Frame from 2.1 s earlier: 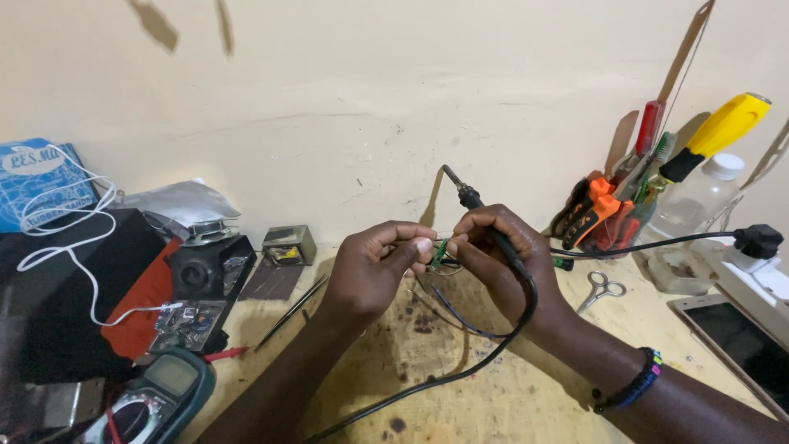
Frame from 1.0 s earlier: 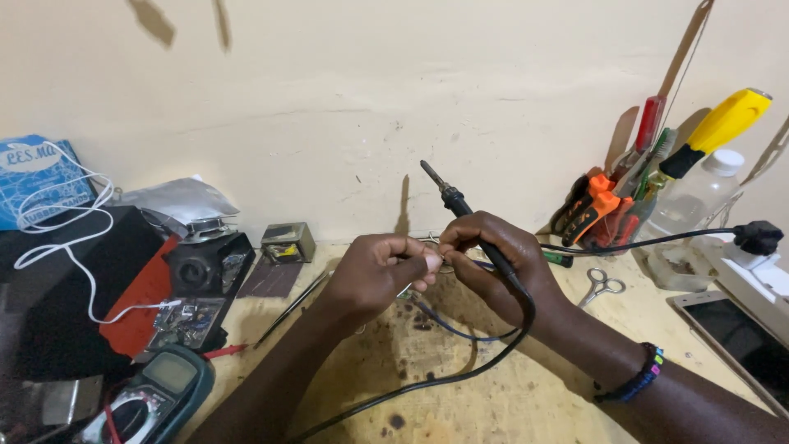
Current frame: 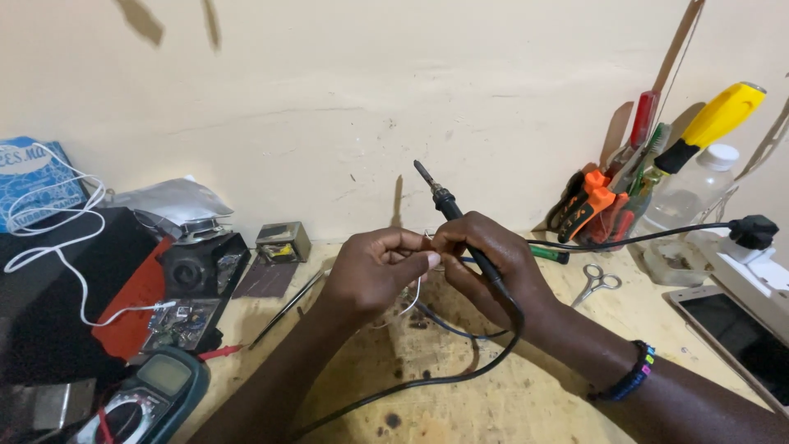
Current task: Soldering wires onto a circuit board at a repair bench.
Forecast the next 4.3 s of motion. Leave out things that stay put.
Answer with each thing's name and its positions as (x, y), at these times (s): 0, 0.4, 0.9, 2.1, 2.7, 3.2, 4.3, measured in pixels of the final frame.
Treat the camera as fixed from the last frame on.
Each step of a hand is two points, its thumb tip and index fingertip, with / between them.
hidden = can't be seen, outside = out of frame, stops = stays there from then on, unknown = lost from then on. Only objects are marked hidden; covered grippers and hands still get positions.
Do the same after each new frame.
black soldering iron: (464, 229) (460, 232) (471, 222) (462, 231) (468, 205) (463, 203) (460, 204)
thin white wire: (404, 308) (395, 306) (384, 304) (340, 312) stops
left hand: (434, 261)/(434, 249) (438, 269)/(431, 262) (423, 261)/(426, 262) (344, 251)/(344, 254) (385, 234)/(385, 234) stops
right hand: (438, 252)/(433, 235) (442, 255)/(432, 238) (450, 236)/(437, 224) (451, 223)/(434, 211) (458, 190)/(447, 204) (454, 186)/(439, 203) (452, 190)/(438, 206)

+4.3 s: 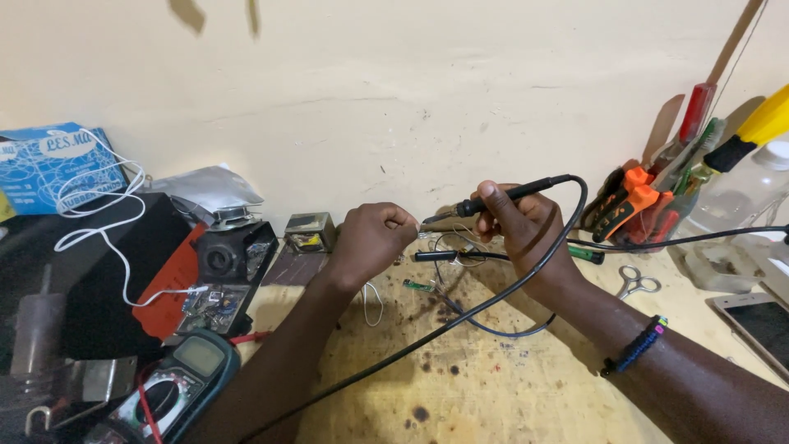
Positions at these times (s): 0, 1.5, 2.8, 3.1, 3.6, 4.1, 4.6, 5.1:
black soldering iron: (493, 200) (491, 197) (490, 197) (492, 197) (496, 196) (530, 194) (553, 203) (517, 187)
left hand: (417, 227)/(416, 228) (417, 226)/(416, 227) (417, 226)/(415, 227) (417, 226)/(416, 227) (418, 225)/(416, 225) (415, 224)/(414, 223) (412, 223)/(418, 229) (401, 249)/(404, 261)
right hand: (486, 185)/(470, 201) (478, 188)/(472, 199) (477, 188)/(471, 197) (479, 187)/(472, 196) (486, 183)/(477, 194) (550, 184)/(516, 182) (570, 174)/(542, 196) (528, 183)/(500, 179)

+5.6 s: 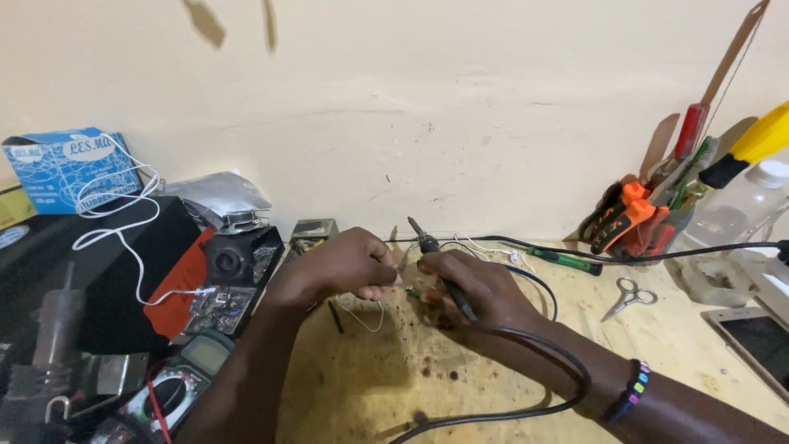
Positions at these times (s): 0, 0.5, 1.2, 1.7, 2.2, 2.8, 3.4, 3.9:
black soldering iron: (441, 269) (448, 252) (506, 218) (519, 207) (517, 211) (522, 209) stops
small green circuit board with cable: (415, 294) (431, 271) (456, 236) (464, 247) (467, 254) stops
thin white wire: (367, 316) (369, 314) (429, 285) (426, 294) stops
left hand: (399, 278)/(395, 286) (405, 261)/(404, 270) (450, 227)/(453, 224) (461, 250)/(467, 245) (462, 258)/(469, 252) (460, 246)/(463, 243) stops
right hand: (428, 302)/(416, 263) (436, 276)/(422, 241) (462, 238)/(476, 208) (475, 241)/(487, 197) (480, 243)/(484, 204) (485, 240)/(492, 201) stops

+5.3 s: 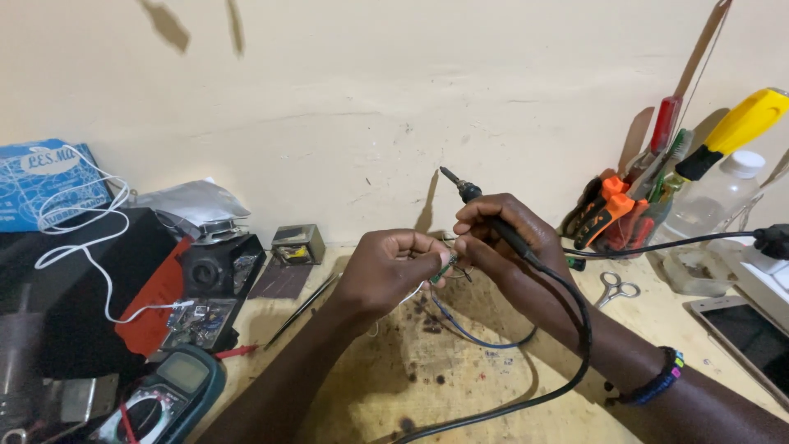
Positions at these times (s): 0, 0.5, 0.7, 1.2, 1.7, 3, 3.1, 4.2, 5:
black soldering iron: (491, 217) (487, 216) (489, 216) (488, 215) (489, 218) (487, 220) (487, 220) (538, 213) (524, 214)
right hand: (459, 242)/(459, 216) (459, 247)/(456, 216) (459, 250)/(460, 216) (456, 248)/(457, 216) (460, 252)/(455, 218) (456, 254)/(455, 219) (455, 254)/(455, 219) (534, 195)/(511, 214) (508, 195)/(490, 230)

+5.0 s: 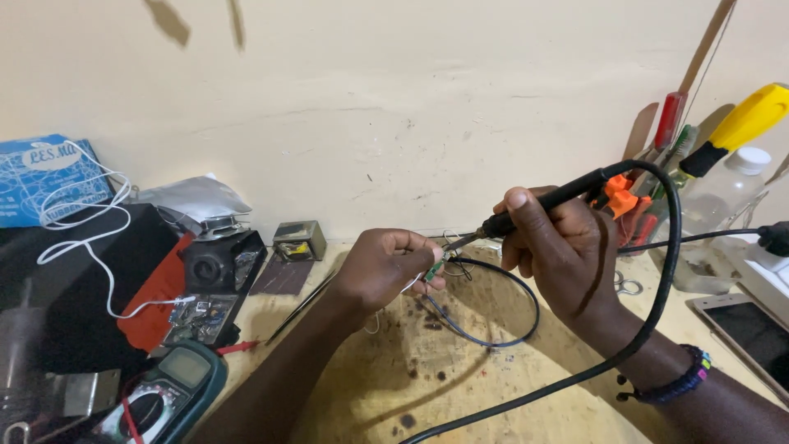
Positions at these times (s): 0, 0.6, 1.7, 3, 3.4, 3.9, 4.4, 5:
black soldering iron: (528, 211) (524, 213) (524, 188) (522, 209) (516, 210) (519, 154) (511, 187) (503, 192)
small green circuit board with cable: (434, 269) (434, 270) (433, 267) (433, 268) (430, 264) (436, 229) (431, 250) (430, 251)
thin white wire: (402, 291) (402, 292) (402, 289) (400, 289) (389, 293) (390, 278) (384, 303) (384, 304)
left hand: (440, 249)/(442, 262) (434, 252)/(440, 255) (439, 247)/(441, 261) (438, 248)/(442, 259) (436, 246)/(439, 254) (439, 214)/(443, 219) (433, 234)/(437, 236) (432, 236)/(435, 240)
right hand: (512, 192)/(494, 227) (511, 198)/(493, 218) (510, 192)/(508, 197) (492, 213)/(501, 218) (483, 211)/(492, 216) (493, 149)/(500, 155) (487, 181)/(493, 183) (479, 191)/(483, 194)

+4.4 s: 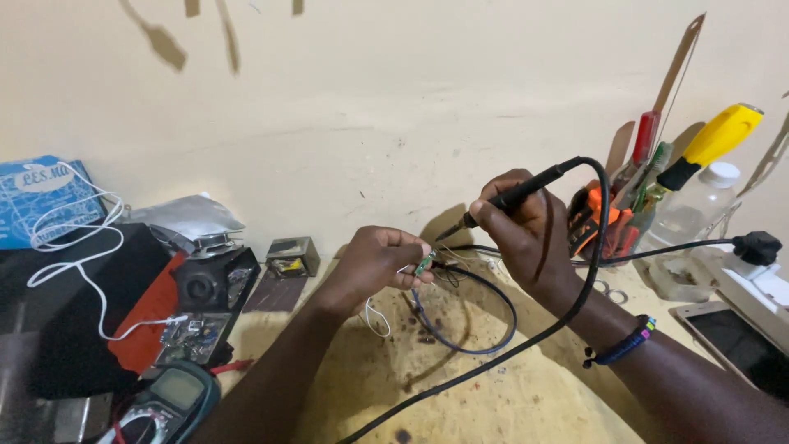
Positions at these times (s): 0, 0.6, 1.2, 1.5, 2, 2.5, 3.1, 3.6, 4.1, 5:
black soldering iron: (498, 203) (491, 208) (490, 210) (492, 209) (494, 208) (478, 225) (476, 230) (478, 229) (480, 229) (486, 224)
small green circuit board with cable: (423, 264) (422, 265) (421, 267) (424, 261) (425, 256) (428, 240) (432, 241) stops
left hand: (425, 249)/(428, 250) (423, 251)/(427, 254) (423, 251)/(427, 254) (426, 247)/(429, 249) (427, 241)/(430, 243) (427, 228)/(432, 226) (429, 229)/(433, 228) (431, 230)/(436, 232) (431, 233)/(440, 233) (428, 230)/(434, 227)
right hand: (475, 198)/(481, 199) (468, 207)/(472, 210) (464, 210)/(470, 213) (467, 207)/(473, 209) (469, 213)/(469, 210) (459, 236)/(450, 228) (446, 238)/(443, 237) (447, 230)/(444, 234) (450, 238)/(449, 240) (445, 241)/(442, 242)

